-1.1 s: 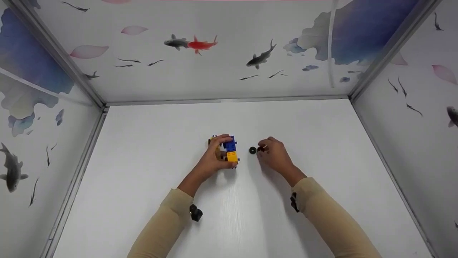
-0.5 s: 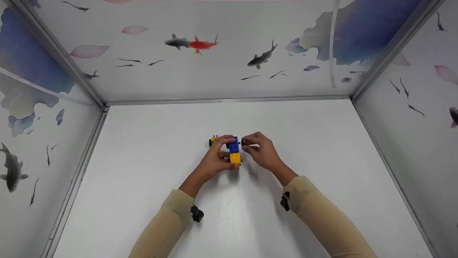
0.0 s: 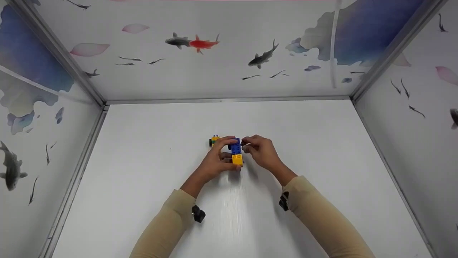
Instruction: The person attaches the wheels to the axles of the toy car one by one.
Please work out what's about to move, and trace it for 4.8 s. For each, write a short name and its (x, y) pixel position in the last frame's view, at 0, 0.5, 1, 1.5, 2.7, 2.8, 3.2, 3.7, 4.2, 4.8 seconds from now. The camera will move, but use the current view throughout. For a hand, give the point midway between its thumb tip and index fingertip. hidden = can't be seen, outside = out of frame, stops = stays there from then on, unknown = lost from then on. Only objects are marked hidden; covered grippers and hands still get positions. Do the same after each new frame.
black toy wheel: hidden hidden hidden hidden (256, 154) (257, 154) (259, 155) (255, 151) (245, 151) (241, 153)
right hand: (245, 145) (246, 144) (247, 144) (246, 145) (257, 157) (259, 157) (261, 158) (256, 153) (247, 153) (243, 156)

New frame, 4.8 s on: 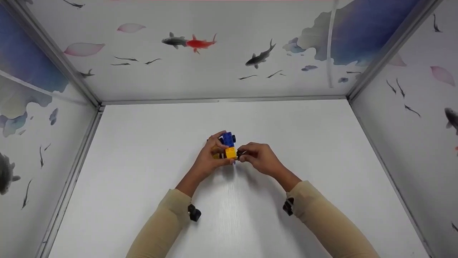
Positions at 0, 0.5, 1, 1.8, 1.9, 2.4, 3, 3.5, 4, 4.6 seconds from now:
blue and yellow toy car: (230, 146) (230, 146) (231, 147) (234, 149) (235, 150) (236, 153) (242, 154) stops
black toy wheel: (239, 153) (240, 154) (239, 155) (242, 158) (242, 159) (243, 162) (249, 161) hidden hidden hidden
left hand: (234, 154) (236, 156) (237, 158) (239, 153) (239, 153) (239, 152) (220, 148) (221, 150) stops

